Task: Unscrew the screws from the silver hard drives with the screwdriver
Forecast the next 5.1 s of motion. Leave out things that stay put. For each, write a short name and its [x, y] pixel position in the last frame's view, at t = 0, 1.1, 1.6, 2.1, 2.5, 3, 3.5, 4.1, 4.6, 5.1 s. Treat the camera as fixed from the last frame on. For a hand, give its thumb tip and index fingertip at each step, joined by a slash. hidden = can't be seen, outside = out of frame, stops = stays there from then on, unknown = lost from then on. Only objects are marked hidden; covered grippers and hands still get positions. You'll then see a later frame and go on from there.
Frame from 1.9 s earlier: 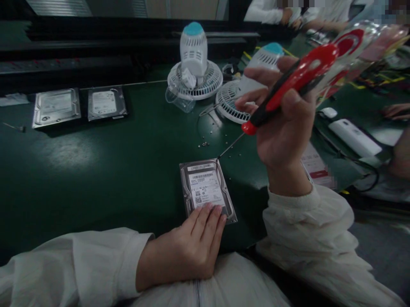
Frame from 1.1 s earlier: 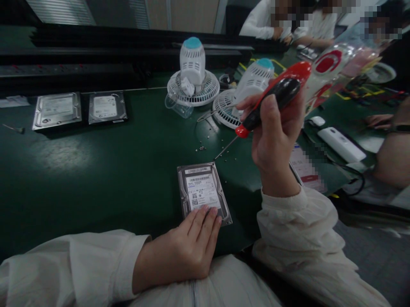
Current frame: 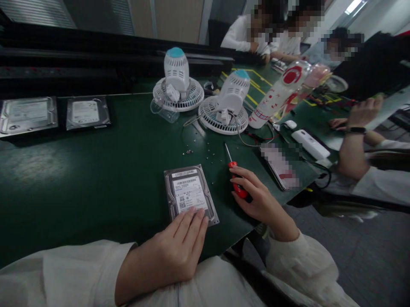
red and black screwdriver: [236, 177] [245, 185] stops
small metal screw: hidden [215, 151] [213, 155] [211, 152] [210, 167] [207, 182] stops
left hand: [200, 245]/[209, 220] [201, 243]/[208, 221] [201, 242]/[208, 221] [200, 237]/[208, 216] [200, 229]/[208, 208] [199, 229]/[207, 209] stops
right hand: [235, 193]/[229, 183] [216, 151]/[214, 153] [210, 154]/[215, 154] [212, 152]/[211, 154] [210, 168]/[210, 168] [208, 184]/[208, 184] [207, 183]/[209, 185] [208, 182]/[212, 186] [207, 183]/[211, 185] [236, 150]/[231, 150]

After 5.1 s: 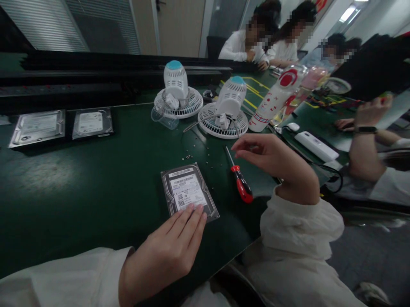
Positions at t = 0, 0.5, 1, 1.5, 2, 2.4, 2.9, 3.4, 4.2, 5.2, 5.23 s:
red and black screwdriver: [240, 180] [241, 180] [254, 173] [277, 114] [243, 123] [249, 134] [238, 139] [232, 140] [238, 141] [224, 139] [226, 140]
left hand: [194, 237]/[206, 216] [194, 237]/[206, 216] [194, 236]/[206, 216] [194, 235]/[206, 216] [209, 224]/[216, 204] [209, 217]/[216, 197] [211, 218]/[216, 196] stops
right hand: [234, 154]/[230, 154] [255, 189]/[232, 182] [252, 181]/[248, 168] [279, 90]/[299, 98] [258, 100]/[250, 116] [263, 127]/[266, 105] [245, 137]/[255, 109] [238, 136]/[247, 115] [221, 141]/[243, 117] [224, 142]/[236, 110] [224, 142]/[236, 109]

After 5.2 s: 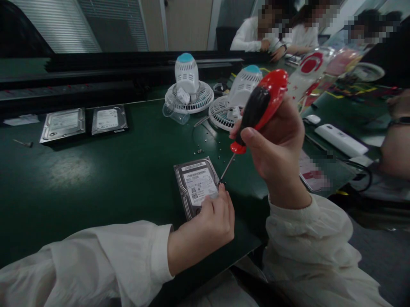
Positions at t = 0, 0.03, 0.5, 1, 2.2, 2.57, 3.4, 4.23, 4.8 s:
red and black screwdriver: [249, 125] [252, 126] [262, 130] [249, 128] [253, 129] [256, 129] [253, 130] [256, 129] [252, 129]
right hand: [245, 132]/[257, 98] [245, 132]/[257, 97] [247, 133]/[258, 103] [242, 138]/[251, 104] [255, 128]/[244, 99] [262, 131]/[251, 101] [238, 139]/[245, 114] [254, 133]/[241, 105] [256, 131]/[251, 105]

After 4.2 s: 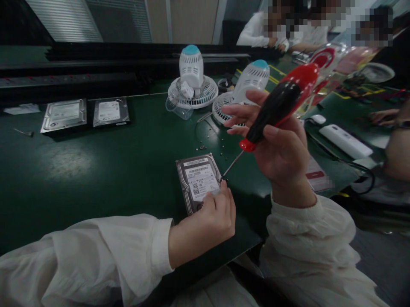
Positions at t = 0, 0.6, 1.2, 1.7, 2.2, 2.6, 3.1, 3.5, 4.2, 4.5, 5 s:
red and black screwdriver: [265, 124] [261, 123] [274, 129] [267, 125] [280, 131] [268, 125] [266, 125] [267, 124] [274, 129] [278, 130] [278, 127]
right hand: [263, 128]/[251, 98] [265, 125]/[260, 98] [256, 126]/[269, 105] [264, 126]/[271, 104] [270, 124]/[276, 105] [290, 122]/[277, 88] [293, 114]/[271, 87] [301, 113]/[272, 84] [300, 108]/[272, 103] [332, 107]/[284, 89] [314, 110]/[287, 88]

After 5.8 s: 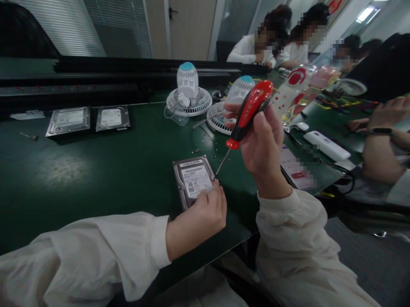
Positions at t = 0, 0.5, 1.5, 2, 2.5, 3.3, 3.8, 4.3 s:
red and black screwdriver: [242, 125] [246, 125] [254, 131] [241, 125] [245, 128] [239, 128] [244, 127] [247, 126]
right hand: [258, 112]/[247, 102] [262, 107]/[247, 103] [273, 104]/[251, 108] [261, 109]/[247, 94] [253, 117]/[246, 92] [244, 121]/[244, 96] [253, 121]/[247, 93] [260, 117]/[251, 91]

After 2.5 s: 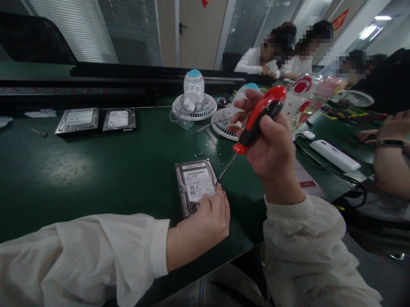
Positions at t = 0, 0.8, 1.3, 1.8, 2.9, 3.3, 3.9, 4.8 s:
right hand: [260, 119]/[253, 95] [251, 124]/[251, 99] [260, 124]/[255, 96] [267, 120]/[258, 95] [270, 121]/[263, 96] [259, 123]/[260, 98] [256, 119]/[258, 98] [242, 128]/[260, 107]

